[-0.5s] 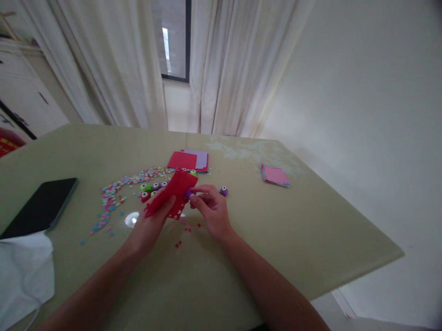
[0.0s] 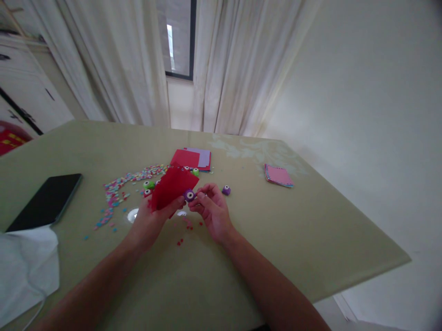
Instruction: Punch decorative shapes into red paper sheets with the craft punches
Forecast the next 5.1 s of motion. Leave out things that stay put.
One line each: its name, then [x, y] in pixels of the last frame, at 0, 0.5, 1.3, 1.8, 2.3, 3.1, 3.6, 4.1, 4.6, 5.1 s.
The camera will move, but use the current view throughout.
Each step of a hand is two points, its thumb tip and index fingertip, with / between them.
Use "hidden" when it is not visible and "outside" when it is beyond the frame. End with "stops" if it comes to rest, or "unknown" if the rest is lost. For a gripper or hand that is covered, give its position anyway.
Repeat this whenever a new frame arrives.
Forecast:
red paper sheet with punched edges: hidden [176, 189] [176, 188] [176, 190] [179, 191] [170, 189] [152, 182] [134, 175] [158, 181] [159, 182]
purple craft punch: [190, 197] [192, 199] [193, 199] [194, 202] [215, 192] [239, 179] [237, 182] stops
purple craft punch: hidden hidden hidden hidden hidden hidden [157, 203] [178, 211] [192, 194] [196, 188]
right hand: [198, 194]/[203, 192] [195, 195]/[200, 194] [194, 193]/[192, 198] [193, 194]/[194, 201] [190, 197]/[193, 206] [227, 177]/[233, 170] [216, 183]/[216, 177] [168, 218]/[170, 204] [185, 194]/[186, 191] [190, 195]/[193, 184]

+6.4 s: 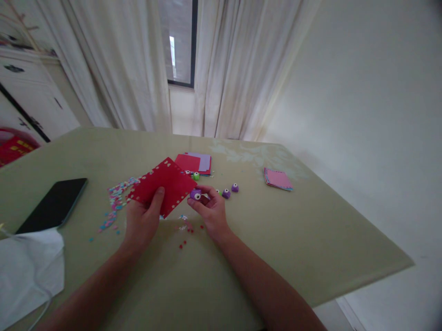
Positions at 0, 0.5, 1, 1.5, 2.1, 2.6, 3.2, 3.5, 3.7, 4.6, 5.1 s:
red paper sheet with punched edges: [164, 186] [164, 187] [163, 186] [164, 186] [173, 191] [170, 189] [170, 189] [169, 189] [171, 190] stops
left hand: [163, 188]/[164, 197] [164, 188]/[164, 199] [163, 188]/[164, 198] [164, 187]/[165, 196] [173, 192]/[172, 196] [170, 190]/[170, 194] [170, 189]/[170, 194] [169, 189]/[169, 192] [171, 190]/[171, 192] [179, 196]/[177, 203] [183, 198]/[179, 206]
right hand: [187, 201]/[195, 188] [188, 201]/[196, 188] [188, 201]/[196, 189] [187, 202]/[196, 189] [187, 203]/[196, 192] [188, 200]/[196, 189] [189, 199]/[197, 189] [189, 199]/[198, 189] [190, 198]/[198, 189] [185, 202]/[197, 193] [180, 206]/[186, 198]

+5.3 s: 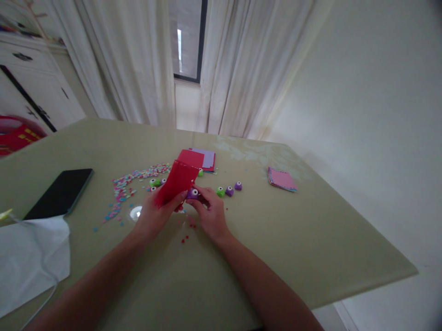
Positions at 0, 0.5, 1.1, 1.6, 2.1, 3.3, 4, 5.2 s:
red paper sheet with punched edges: [177, 183] [174, 183] [178, 182] [179, 182] [185, 188] [186, 191] [184, 194] [183, 194]
purple craft punch: [193, 193] [194, 192] [195, 192] [194, 193] [195, 194] [204, 191] [204, 193] hidden
left hand: [186, 192]/[181, 198] [183, 189]/[180, 197] [186, 192]/[181, 196] [185, 191]/[181, 198] [187, 197]/[186, 196] [191, 200]/[188, 192] [193, 202]/[190, 195] [192, 203]/[190, 198]
right hand: [187, 199]/[188, 187] [187, 198]/[194, 188] [189, 197]/[198, 190] [188, 199]/[197, 190] [187, 199]/[199, 184] [205, 184]/[202, 191] [203, 187]/[200, 195] [201, 188]/[200, 195]

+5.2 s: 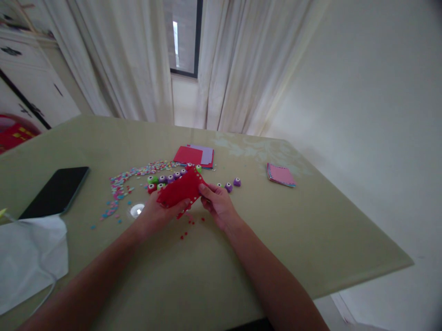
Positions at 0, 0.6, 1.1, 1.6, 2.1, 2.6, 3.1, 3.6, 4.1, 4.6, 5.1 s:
red paper sheet with punched edges: [181, 190] [177, 185] [143, 170] [150, 172] [159, 175] [185, 194] [186, 198] [187, 200] stops
purple craft punch: hidden [249, 169] [244, 179] [240, 181] stops
green craft punch: [161, 187] [161, 187] [161, 187] [161, 187] [193, 205] [221, 190] [219, 195] stops
left hand: [191, 199]/[189, 195] [183, 187]/[178, 191] [150, 176]/[161, 178] unknown
right hand: [199, 184]/[199, 191] [241, 166]/[245, 164] [240, 177]/[239, 172] [177, 191]/[175, 178] [189, 206]/[188, 197] [227, 187]/[221, 186] [214, 201]/[225, 195] stops

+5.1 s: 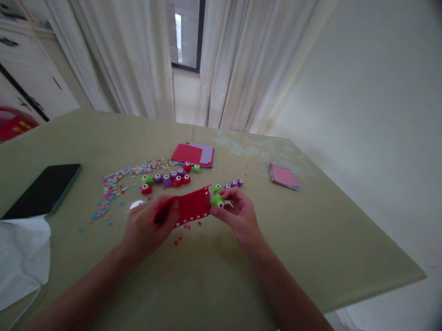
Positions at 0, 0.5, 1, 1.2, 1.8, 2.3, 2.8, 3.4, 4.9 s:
green craft punch: [217, 201] [217, 202] [215, 203] [216, 203] [212, 204] [213, 203] [212, 210] [212, 214] [213, 213]
left hand: [174, 203]/[177, 205] [173, 203]/[177, 204] [174, 202]/[176, 203] [174, 202]/[176, 203] [174, 201]/[177, 198] [176, 204]/[182, 200] [178, 204]/[182, 203] [184, 200]/[183, 208] [183, 199]/[184, 205]
right hand: [209, 209]/[224, 201] [209, 210]/[223, 202] [207, 211]/[221, 202] [208, 210]/[222, 202] [206, 210]/[218, 203] [205, 209]/[208, 197] [209, 209]/[209, 202] [206, 210]/[207, 207] [201, 213]/[201, 214]

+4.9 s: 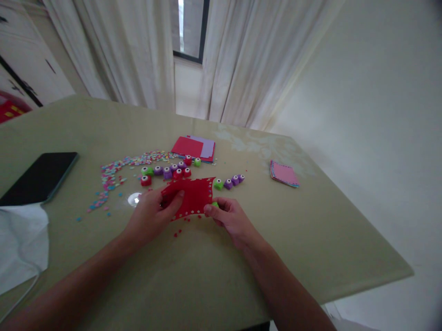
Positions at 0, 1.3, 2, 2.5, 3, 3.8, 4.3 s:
red paper sheet with punched edges: [189, 197] [125, 150] [164, 176] [179, 193] [180, 193] [182, 195] [186, 195]
green craft punch: [214, 207] [220, 199] hidden hidden hidden hidden hidden
red craft punch: [146, 181] [146, 181] [209, 187] [216, 188] [215, 188] [214, 188] [213, 193]
left hand: [184, 192]/[184, 198] [124, 158]/[132, 169] [159, 177]/[159, 191] [172, 191]/[175, 193] [172, 190]/[175, 194] [174, 191]/[176, 194] [177, 191]/[179, 193]
right hand: [203, 206]/[201, 208] [160, 200]/[158, 187] [203, 191]/[204, 183] [207, 195]/[215, 182] [206, 195]/[215, 181] [206, 196]/[214, 182] [204, 198]/[207, 189]

